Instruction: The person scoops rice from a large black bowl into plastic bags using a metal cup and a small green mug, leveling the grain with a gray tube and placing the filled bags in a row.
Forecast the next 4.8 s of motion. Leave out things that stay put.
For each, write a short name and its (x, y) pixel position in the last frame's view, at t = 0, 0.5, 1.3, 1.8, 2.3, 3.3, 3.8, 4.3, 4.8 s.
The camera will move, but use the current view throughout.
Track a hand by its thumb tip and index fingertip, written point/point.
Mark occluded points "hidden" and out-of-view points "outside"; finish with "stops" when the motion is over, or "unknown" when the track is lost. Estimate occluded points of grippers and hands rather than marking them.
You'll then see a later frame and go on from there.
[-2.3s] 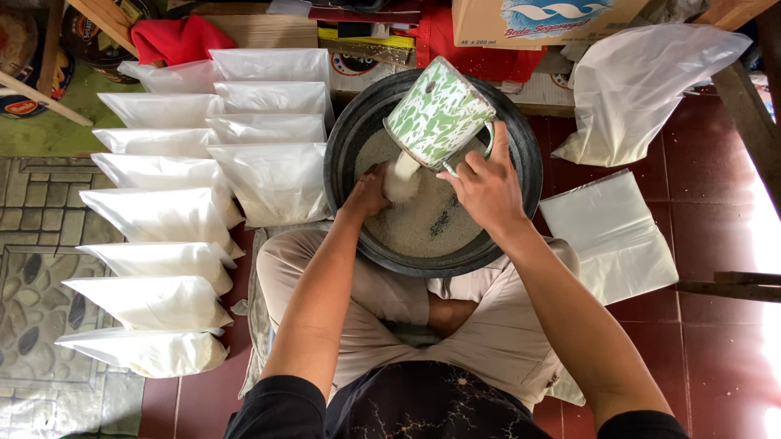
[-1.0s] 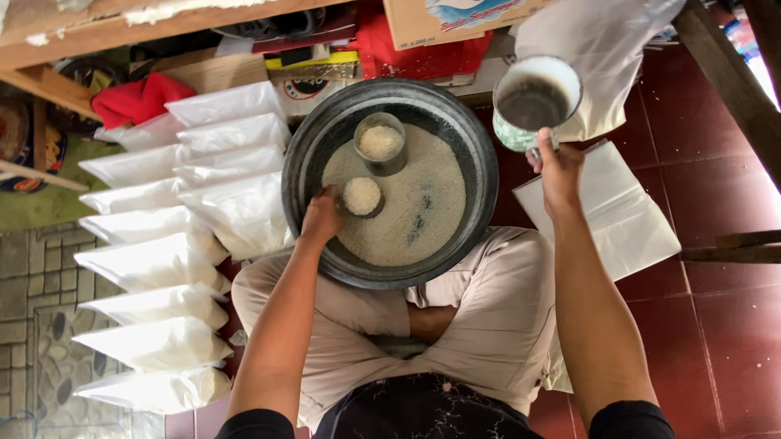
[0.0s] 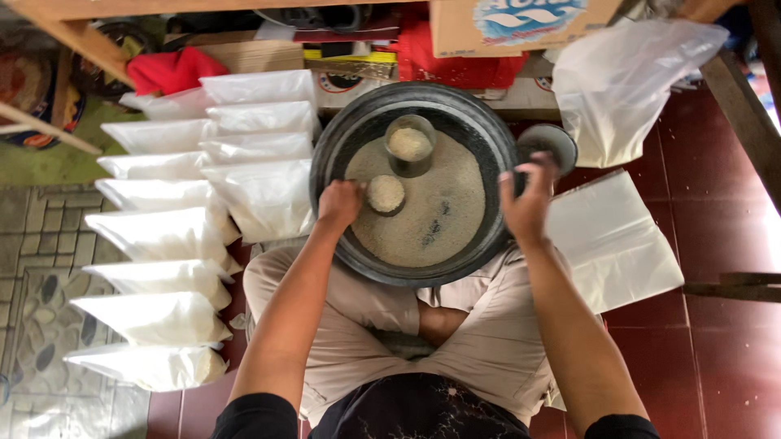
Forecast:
gray tube: hidden (270, 357) (231, 280) (339, 191) (365, 191) (368, 193) (382, 191) (393, 187) (391, 187)
left hand: (357, 187)/(353, 197) (251, 216)/(243, 207) (248, 264)/(233, 264) (349, 171)/(335, 174) (361, 176)/(352, 177) (365, 181)/(350, 179) (380, 179)/(366, 184) (389, 172)/(380, 185) (393, 179)/(376, 184)
right hand: (508, 170)/(520, 168) (479, 193)/(488, 191) stops

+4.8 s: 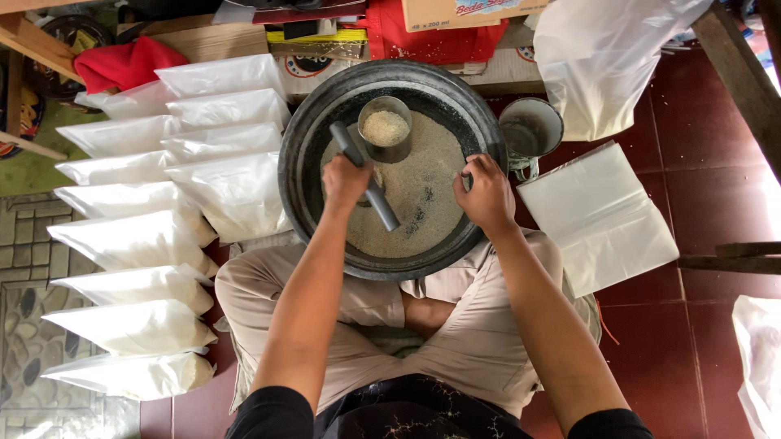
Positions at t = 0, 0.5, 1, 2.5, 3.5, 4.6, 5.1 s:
small metal cup: (370, 189) (370, 189) (370, 189) (366, 181) (421, 132) (390, 118) (403, 123)
gray tube: (365, 176) (266, 164) (184, 239) hidden hidden (232, 346) (232, 346)
left hand: (371, 166)/(354, 173) (278, 148)/(267, 146) (209, 220)/(193, 212) (301, 162)/(300, 154) (370, 176)/(380, 153) (371, 169)/(354, 126) (369, 170)/(352, 126)
right hand: (460, 172)/(466, 176) (459, 175)/(466, 177) (459, 175)/(465, 177) (356, 205)/(375, 161) (407, 159)/(430, 107) (402, 137)/(388, 83) (414, 140)/(396, 88)

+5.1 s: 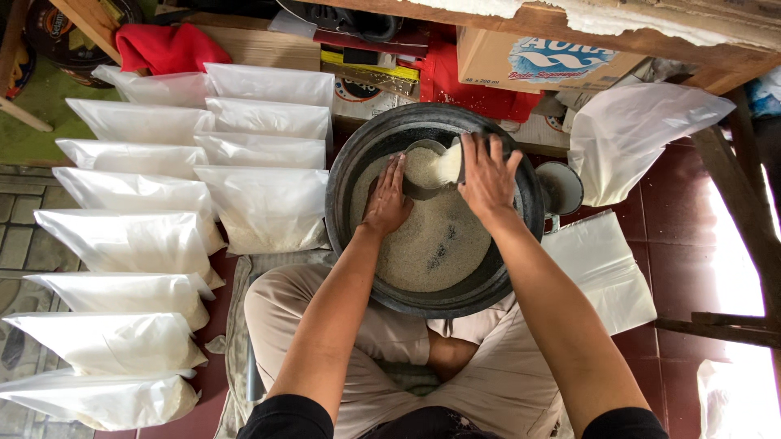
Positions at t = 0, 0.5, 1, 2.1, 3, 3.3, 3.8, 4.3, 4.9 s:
small metal cup: (458, 163) (442, 154) (450, 162) (403, 237) (468, 146) (476, 135) (469, 144) (485, 135) (455, 197)
left hand: (408, 200)/(402, 156) (407, 200)/(403, 157) (409, 200)/(404, 156) (408, 219)/(401, 222) (411, 130)/(420, 135) (415, 128)/(426, 134) (414, 131)/(412, 138) (394, 149)/(393, 157) (380, 192)/(380, 186)
right hand: (468, 182)/(465, 132) (460, 171)/(456, 122) (469, 176)/(449, 136) (407, 260)/(405, 216) (488, 160)/(469, 118) (496, 150)/(484, 104) (486, 172)/(459, 131) (488, 160)/(472, 117) (444, 222)/(470, 177)

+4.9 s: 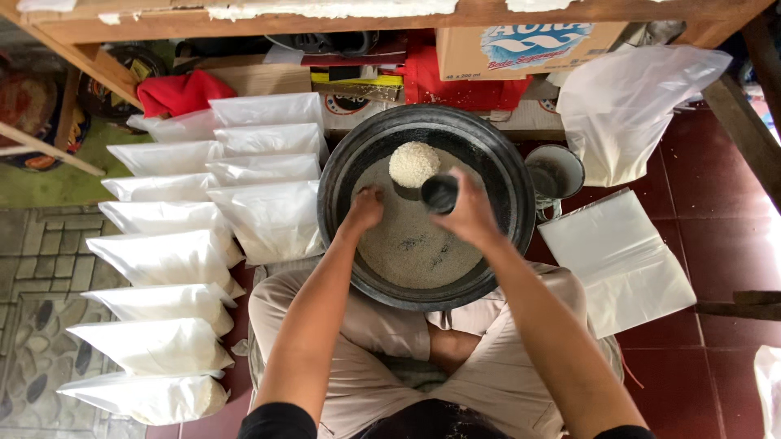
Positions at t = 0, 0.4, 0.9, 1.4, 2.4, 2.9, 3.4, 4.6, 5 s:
small metal cup: (441, 193) (381, 223) (382, 231) stops
gray tube: hidden hidden hidden hidden (216, 254) (423, 197) (449, 169) (433, 161) (417, 154)
left hand: (378, 196)/(379, 191) (356, 197)/(363, 180) (362, 195)/(365, 189) (260, 250)/(258, 256) (242, 249)/(205, 234) (421, 212)/(425, 189) (422, 144)/(441, 125) (387, 151)/(415, 133) (366, 160)/(390, 135)
right hand: (427, 217)/(449, 172) (377, 242)/(388, 201) (423, 250)/(412, 209) (440, 243)/(444, 219) (441, 243)/(445, 219) (444, 213)/(456, 194) (452, 201)/(472, 195) (447, 191)/(461, 175) (446, 176)/(454, 158)

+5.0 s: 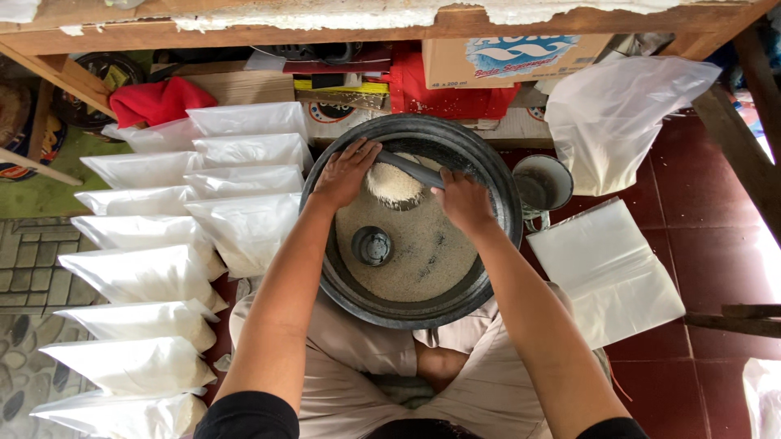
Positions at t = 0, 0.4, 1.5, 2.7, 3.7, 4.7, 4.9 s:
gray tube: (408, 167) (397, 166) (413, 189) (234, 279) hidden hidden hidden
translucent plastic bag with some rice: (615, 122) (615, 122) (615, 122) (615, 122) (615, 122) (613, 136) (629, 137)
left hand: (356, 172)/(380, 147) (351, 188)/(364, 159) (405, 233)/(394, 209) (246, 292)/(223, 280) (215, 265)/(230, 266) (561, 100)/(573, 94) (580, 92)/(583, 99)
right hand: (438, 189)/(446, 169) (434, 177)/(435, 153) (433, 154)/(417, 140) (457, 242)/(466, 242) (464, 233)/(474, 239) (697, 108)/(703, 104) (738, 93)/(739, 112)

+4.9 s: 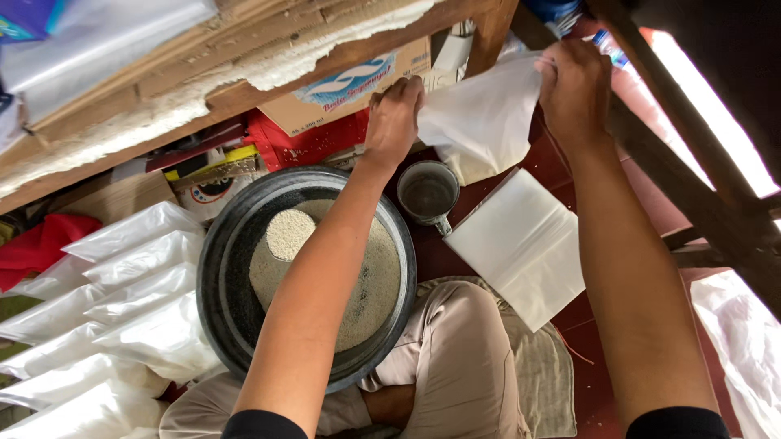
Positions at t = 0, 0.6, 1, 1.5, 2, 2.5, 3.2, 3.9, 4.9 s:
large metal cup: (290, 235) (290, 235) (290, 235) (290, 235) (290, 235) (290, 235) (290, 235) (293, 234) (276, 211)
translucent plastic bag with some rice: (481, 117) (480, 104) (320, 311) (281, 318) (322, 308) (311, 289) (339, 311) (332, 318) (320, 315)
left hand: (411, 96)/(415, 102) (340, 45)/(364, 37) (102, 327)/(124, 326) (206, 380)/(204, 377) (264, 327)/(261, 334) (295, 334)/(271, 331) (254, 328)/(258, 335) (275, 338)/(266, 344) (270, 331)/(264, 334)

